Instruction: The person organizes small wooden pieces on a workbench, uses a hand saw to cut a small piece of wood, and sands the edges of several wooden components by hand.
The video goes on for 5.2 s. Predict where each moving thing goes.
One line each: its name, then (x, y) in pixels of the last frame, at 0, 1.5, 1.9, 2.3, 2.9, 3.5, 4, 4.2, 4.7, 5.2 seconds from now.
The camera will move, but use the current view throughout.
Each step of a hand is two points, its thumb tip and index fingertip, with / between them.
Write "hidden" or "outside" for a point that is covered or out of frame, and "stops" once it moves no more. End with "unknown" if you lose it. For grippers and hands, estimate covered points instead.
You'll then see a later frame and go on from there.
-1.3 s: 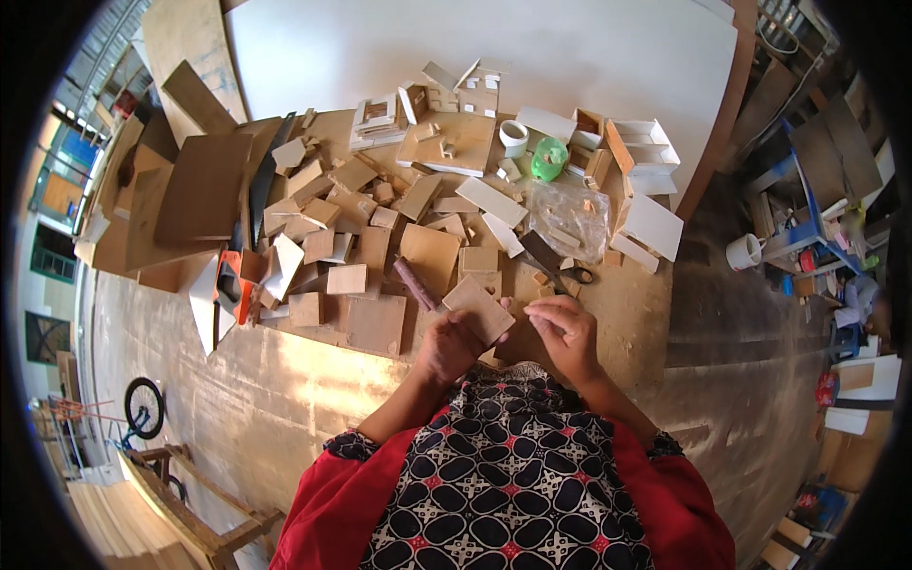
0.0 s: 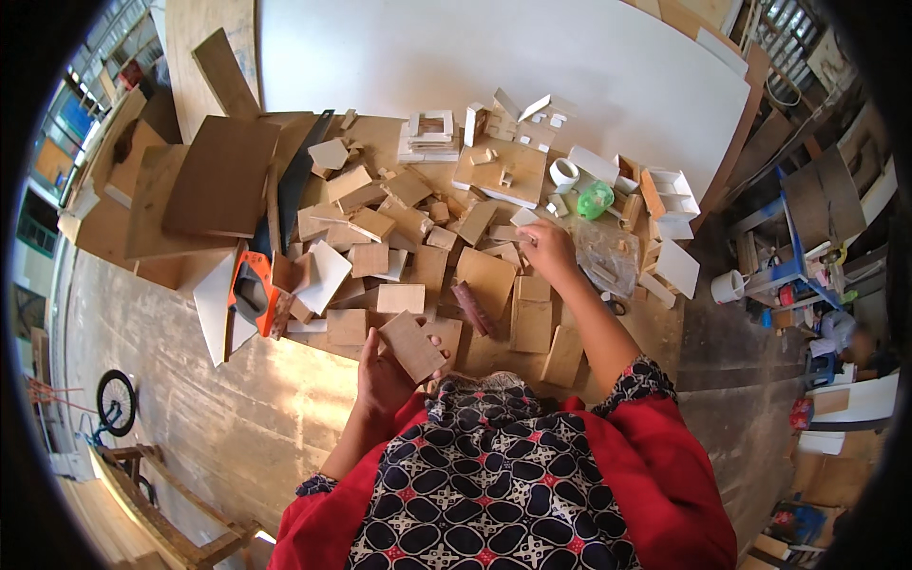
square plywood panel: (412, 346) (430, 354) (429, 364) (423, 367) (421, 346) (400, 352) (394, 358) (395, 357) stops
thin wooden slat: (504, 232) (423, 309) (422, 321) (436, 335) (511, 255) (522, 262) stops
small white square panel: hidden hidden hidden hidden hidden hidden (414, 224) (414, 224) (414, 224) (430, 180)
left hand: (369, 326)/(420, 320) (395, 316)/(453, 321) (400, 337)/(453, 328) (428, 368)/(441, 309) (402, 337)/(426, 315) (378, 342)/(401, 327) (372, 351)/(392, 338) (374, 353)/(393, 338) (377, 344)/(396, 331) (378, 345)/(398, 332)
right hand: (525, 243)/(520, 234) (458, 305)/(440, 289) (461, 312)/(439, 301) (473, 322)/(445, 317) (517, 265)/(513, 252) (434, 233)/(432, 212) (420, 173)/(424, 170) (420, 179)/(424, 164) (437, 230)/(439, 208) (452, 185)/(459, 179)

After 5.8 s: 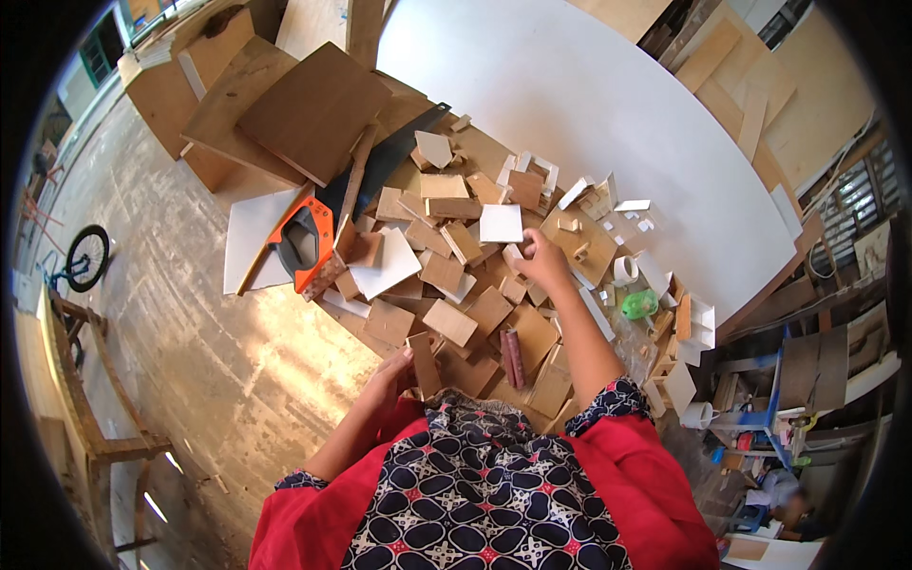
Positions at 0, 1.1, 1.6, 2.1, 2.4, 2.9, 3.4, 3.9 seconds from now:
rectangular plywood panel: (449, 322) (449, 322) (464, 333) (442, 354) (443, 358) (450, 361) stops
left hand: (407, 349)/(427, 345) (402, 346)/(428, 342) (409, 352)/(429, 333) (424, 364)/(435, 330) (436, 381)/(442, 332) stops
right hand: (516, 255)/(525, 235) (460, 303)/(474, 271) (466, 338)/(460, 337) (447, 380)/(458, 342) (451, 389)/(460, 346) (457, 395)/(465, 349) stops

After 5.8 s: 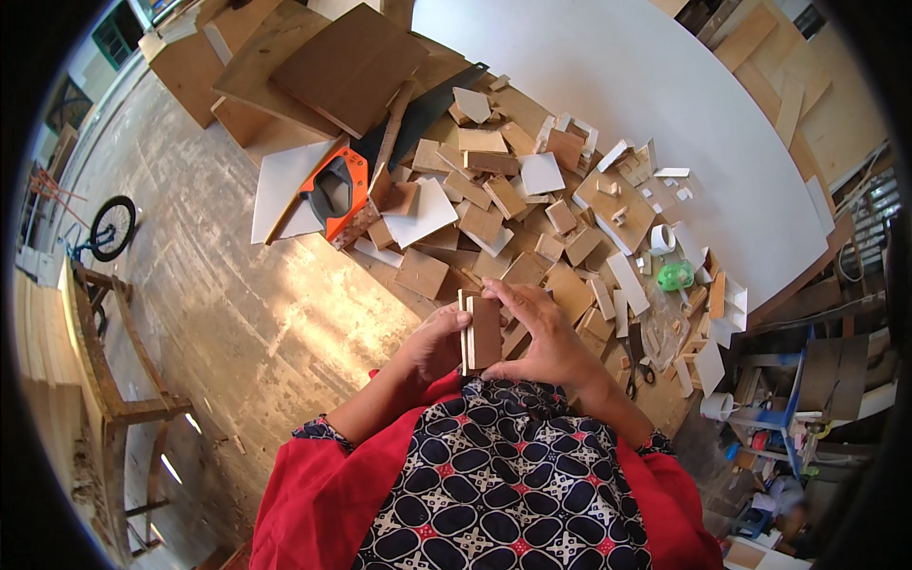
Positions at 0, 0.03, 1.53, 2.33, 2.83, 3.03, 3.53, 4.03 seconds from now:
square plywood panel: (463, 332) (462, 332) (479, 307) (484, 315) (492, 322) stops
thin wooden slat: (601, 296) (601, 296) (601, 296) (585, 295) (517, 314) (518, 319) stops
rectangular plywood panel: (484, 332) (483, 332) (489, 336) (493, 341) (503, 348) (502, 350) (510, 338) (503, 347)
left hand: (466, 313)/(495, 300) (465, 313)/(494, 300) (490, 328)/(507, 317) (500, 336)/(517, 319) (509, 338)/(520, 322) (510, 341)/(519, 324) (514, 344)/(523, 325) (509, 332)/(521, 322)
right hand: (490, 374)/(490, 275) (489, 375)/(490, 275) (486, 373)/(506, 300) (584, 309)/(588, 295) (549, 332)/(542, 312) (548, 334)/(542, 314) (544, 336)/(543, 316) (538, 330)/(531, 309)

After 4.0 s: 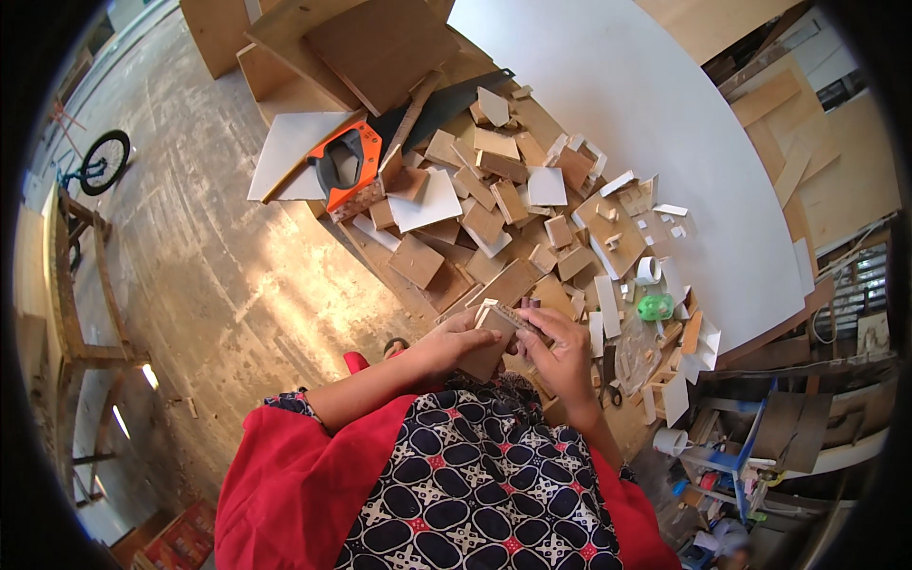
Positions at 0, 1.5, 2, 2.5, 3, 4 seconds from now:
thin wooden slat: (514, 321) (506, 303) (502, 302) (506, 317) (516, 325) (513, 316)
left hand: (497, 332)/(508, 324) (482, 298)/(507, 315) (488, 302)/(510, 317) (487, 307)/(508, 322) (492, 346)/(510, 331) (489, 341)/(510, 332)
right hand: (525, 335)/(521, 313) (491, 370)/(514, 295) (496, 368)/(516, 292) (525, 330)/(512, 308) (534, 329)/(525, 314) (531, 327)/(524, 314)

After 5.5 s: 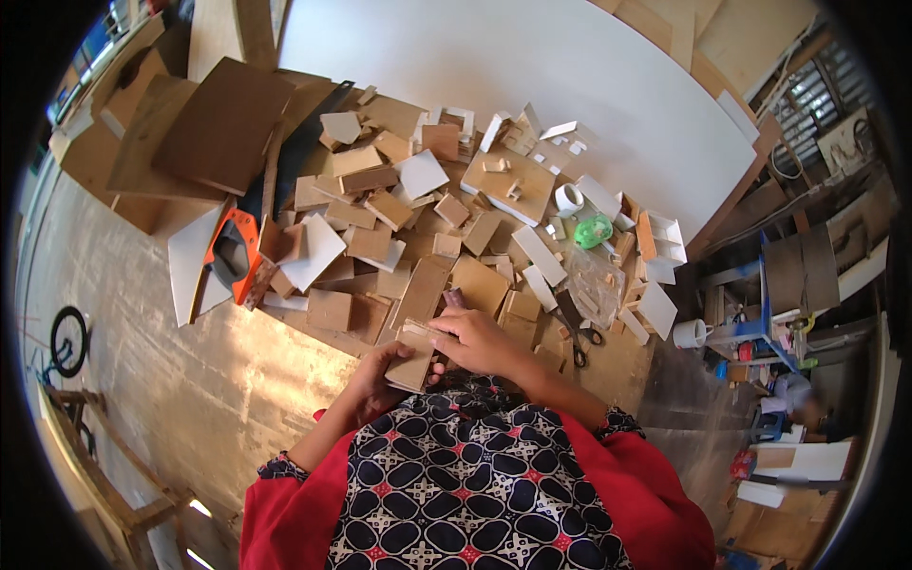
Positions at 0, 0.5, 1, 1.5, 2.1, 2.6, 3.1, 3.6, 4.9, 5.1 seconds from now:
square plywood panel: hidden hidden (398, 320) (407, 324) (402, 327) (397, 345) (396, 344) (402, 333) (428, 389) (429, 383)
thin wooden slat: (423, 329) (490, 259) stops
rectangular plywood panel: (412, 361) (410, 349) (415, 346) (428, 353) (425, 353) (414, 353) (416, 353) (415, 364) (418, 378) (420, 374)
small pale plywood piece: (523, 305) (513, 286) (506, 271) (428, 312) (411, 321) (400, 342) (398, 342) (419, 325) (442, 345) (445, 341)
left hand: (407, 352)/(433, 347) (405, 342)/(428, 313) (414, 341)/(430, 306) (423, 346)/(442, 325) (422, 349)/(437, 318) (421, 369)/(428, 303) (417, 371)/(431, 310) (410, 349)/(446, 336) (417, 361)/(453, 374) (421, 357)/(454, 369)
right hand: (433, 340)/(429, 324) (504, 269)/(512, 263) (505, 281)/(515, 270) (455, 309)/(445, 294) (441, 322)/(432, 308) (446, 339)/(432, 328) (444, 342)/(430, 331) (442, 313)/(431, 309) (458, 378)/(427, 333) (460, 373)/(430, 332)

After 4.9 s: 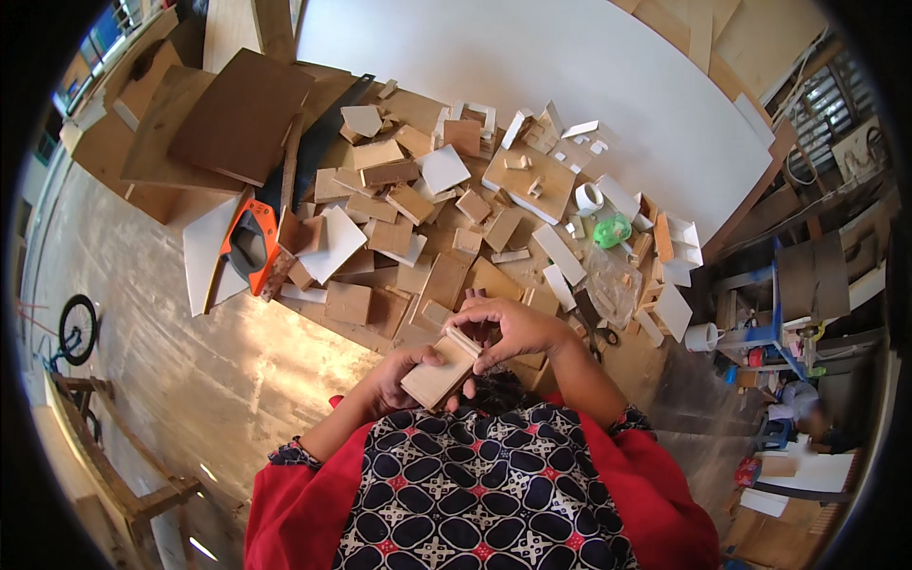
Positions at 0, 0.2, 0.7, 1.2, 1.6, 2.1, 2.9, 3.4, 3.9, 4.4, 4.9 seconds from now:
square plywood panel: (446, 385) (447, 378) (451, 376) (464, 334) (541, 334) (553, 367) hidden hidden hidden hidden hidden
rectangular plywood panel: (436, 373) (438, 370) (439, 363) (469, 351) (525, 347) (547, 370) (589, 377) (614, 381) stops
small pale plywood piece: (463, 341) (465, 337) (474, 320) (558, 300) (596, 346) (612, 369) (629, 373) (483, 366) (343, 327) (291, 310) (279, 321)
narrow wooden strip: (437, 313) (437, 313) (437, 313) (437, 313) (437, 313) (437, 313) (437, 313) (437, 313) (437, 313) (437, 313) (391, 269)
left hand: (437, 357)/(472, 370) (440, 352)/(473, 365) (442, 346)/(474, 355) (475, 343)/(478, 331) (526, 351)/(536, 314) (553, 367)/(559, 337) (625, 380)/(619, 363) (489, 377)/(493, 354) (340, 332)/(354, 311) (280, 306)/(297, 290) (269, 318)/(284, 302)
right hand: (476, 374)/(447, 328) (478, 370)/(449, 327) (492, 339)/(461, 311) (583, 300)/(542, 301) (595, 356)/(594, 338) (603, 382)/(617, 362) (619, 392)/(637, 367) (544, 359)/(546, 353) (451, 314)/(450, 311) (367, 331)/(363, 282) (385, 270)/(396, 239)

